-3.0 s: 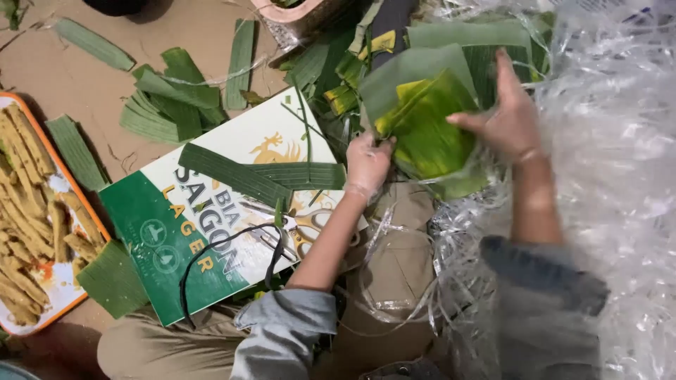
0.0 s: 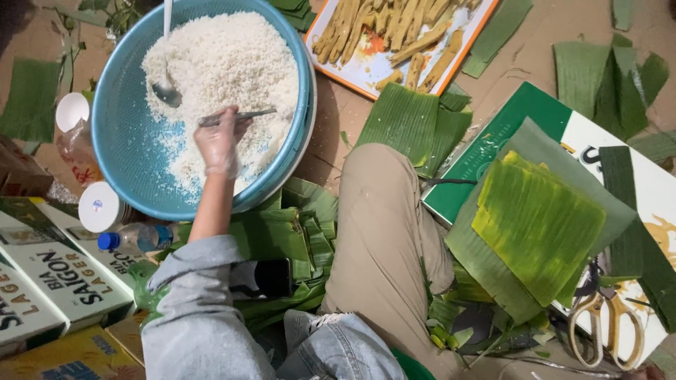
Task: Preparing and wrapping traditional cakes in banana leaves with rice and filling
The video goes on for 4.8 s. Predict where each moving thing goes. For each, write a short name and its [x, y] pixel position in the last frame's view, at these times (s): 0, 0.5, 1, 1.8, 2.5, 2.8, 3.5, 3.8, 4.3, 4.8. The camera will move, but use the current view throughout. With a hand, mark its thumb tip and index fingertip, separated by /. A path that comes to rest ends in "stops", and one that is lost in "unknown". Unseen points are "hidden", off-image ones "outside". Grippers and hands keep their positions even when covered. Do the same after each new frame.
metal spoon: [245, 115] [228, 120] [247, 99] [497, 231] [482, 225] [237, 88] [241, 177] stops
long yellow filling stick: [415, 72] [415, 72] [415, 72] [415, 72] [415, 72] [415, 72] [411, 62] [420, 44] [502, 221] [509, 224]
left hand: [231, 107]/[233, 108] [203, 114]/[209, 112] [226, 91]/[233, 90] [512, 260]/[532, 257] [482, 263]/[505, 257] [252, 106]/[255, 99] [415, 76]/[397, 70] [439, 45]/[423, 66] [526, 232]/[510, 221] [533, 232]/[522, 211]

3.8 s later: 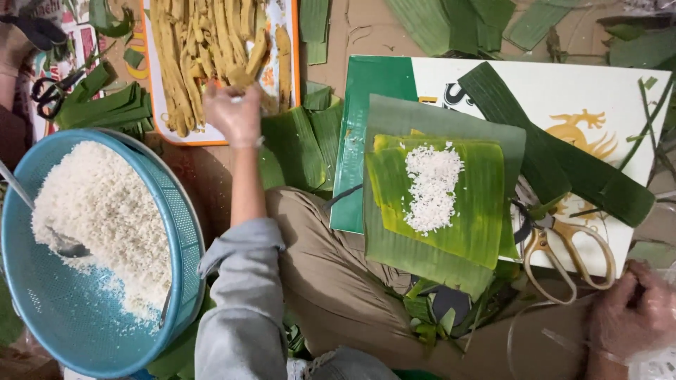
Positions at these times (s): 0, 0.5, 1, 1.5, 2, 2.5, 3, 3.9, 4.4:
long yellow filling stick: [241, 80] [398, 201] [419, 190] [414, 185] [415, 180] [416, 178] [413, 177] [427, 173] [426, 168]
left hand: [250, 74]/[252, 100] [406, 210]/[387, 209] [424, 197]/[403, 182] [433, 215]/[418, 191] [428, 216]/[427, 198] [426, 216]/[427, 198] [427, 213]/[426, 199] [267, 106]/[248, 99] [442, 185]/[433, 178]
right hand: [636, 272]/[634, 265] [631, 276]/[629, 268] [629, 283]/[634, 273] [624, 282]/[630, 274] [623, 282]/[632, 273] [622, 280]/[631, 274] [623, 281]/[632, 272] [630, 280]/[630, 272] [629, 282]/[630, 274]

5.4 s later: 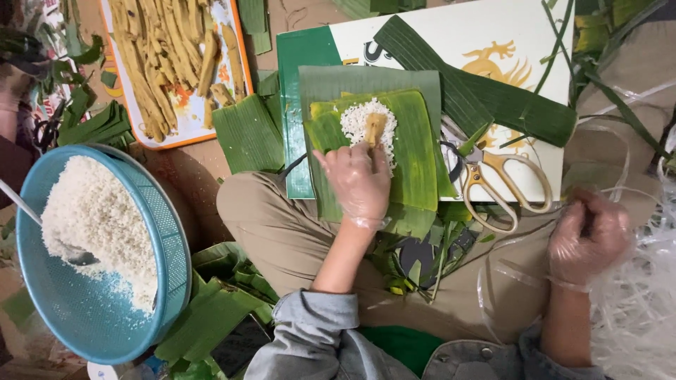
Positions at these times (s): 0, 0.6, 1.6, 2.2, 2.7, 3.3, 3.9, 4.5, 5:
long yellow filling stick: [374, 130] [375, 119] [357, 129] stops
small yellow filling piece: [208, 114] [208, 114] [208, 114] [211, 114] [217, 112] [219, 111] [187, 117] [370, 173] [363, 173]
left hand: [376, 147]/[367, 143] [379, 121]/[371, 123] [205, 130]/[208, 121] [212, 118]/[205, 124] [210, 125]/[215, 132] [213, 130]/[218, 131] [191, 118]/[184, 116] [375, 175]/[361, 171] [355, 172]/[345, 164]
right hand: [580, 203]/[580, 193] [577, 204]/[578, 195] [581, 195]/[580, 185] [584, 193]/[582, 184] [587, 194]/[584, 188] [588, 194]/[585, 187] [586, 191]/[584, 187] [591, 204]/[592, 194] [593, 207]/[595, 198]

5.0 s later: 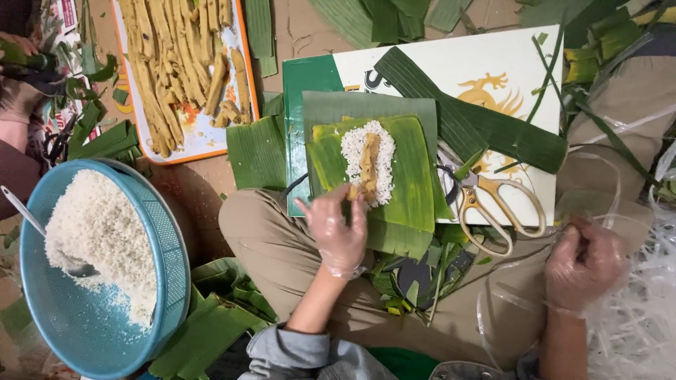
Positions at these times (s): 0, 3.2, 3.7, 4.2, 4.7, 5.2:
metal spoon: hidden [130, 274] [93, 283] [147, 231] [302, 210] [341, 197]
left hand: [353, 192]/[344, 184] [103, 293]/[107, 287] [64, 306]/[70, 298] [101, 254]/[108, 242] [275, 229]/[269, 227] [340, 235]/[338, 224]

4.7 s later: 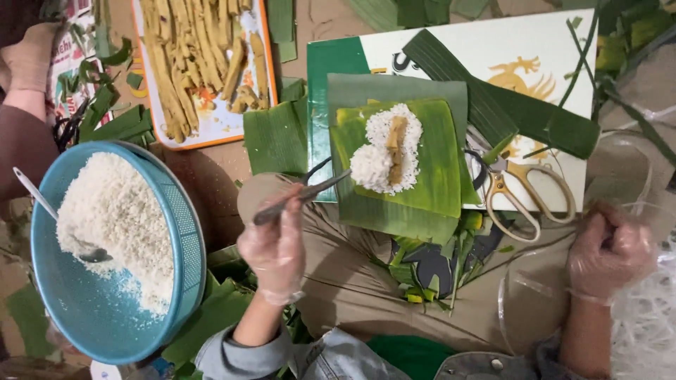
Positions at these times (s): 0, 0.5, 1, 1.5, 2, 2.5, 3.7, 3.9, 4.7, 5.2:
stack of banana leaf wrappers: [398, 156] [398, 156] [398, 156] [398, 156] [399, 144] [397, 156] [389, 165] stops
metal spoon: [324, 186] [359, 177] [362, 166] [99, 250] [154, 282] stops
left hand: [298, 203]/[293, 199] [360, 213]/[361, 200] [361, 211]/[370, 202] [70, 278]/[71, 276] [323, 185]/[315, 182] [360, 179]/[348, 173] [385, 168]/[370, 163] [388, 170]/[374, 163] [388, 170]/[374, 160] [397, 173]/[374, 158]
right hand: [601, 215]/[601, 205] [599, 222]/[598, 214] [597, 225]/[600, 216] [596, 221]/[612, 212] [453, 155]/[480, 136] [434, 157]/[453, 140] [400, 188]/[391, 154] [404, 192]/[394, 164] [404, 194]/[386, 152] [404, 167]/[409, 167]

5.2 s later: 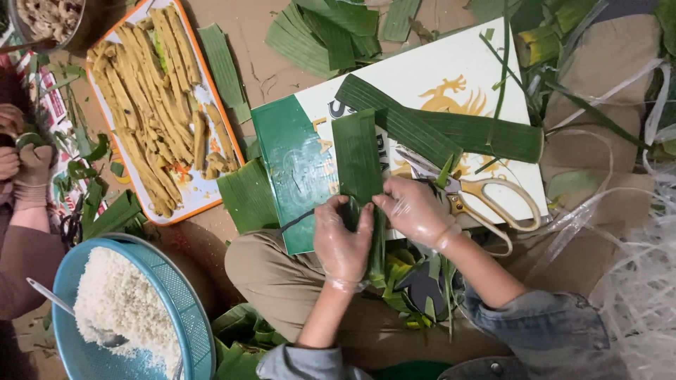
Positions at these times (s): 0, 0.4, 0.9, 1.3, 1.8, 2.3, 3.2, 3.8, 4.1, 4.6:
stack of banana leaf wrappers: [361, 195] [363, 199] [369, 191] [373, 180] [370, 181] [366, 181] [372, 180] [374, 179] [378, 184] [380, 182]
black tie cord: [299, 220] [299, 220] [299, 220] [293, 197] [380, 186] [353, 206] [353, 202] [364, 203] stops
left hand: [372, 208]/[346, 200] [377, 205]/[348, 197] [370, 204]/[358, 201] [376, 210]/[349, 196] [371, 199]/[356, 198] [371, 207]/[355, 198] [365, 201]/[349, 192] [362, 195]/[362, 202] [357, 194]/[356, 203] [365, 202]/[358, 202]
right hand: [378, 200]/[384, 197] [389, 210]/[393, 213] [375, 248]/[360, 227] [316, 198]/[327, 194] [407, 190]/[405, 180] [373, 202]/[364, 196] [379, 199]/[371, 191] [378, 192]/[367, 190] [382, 187]/[379, 183] [388, 185]/[384, 180]

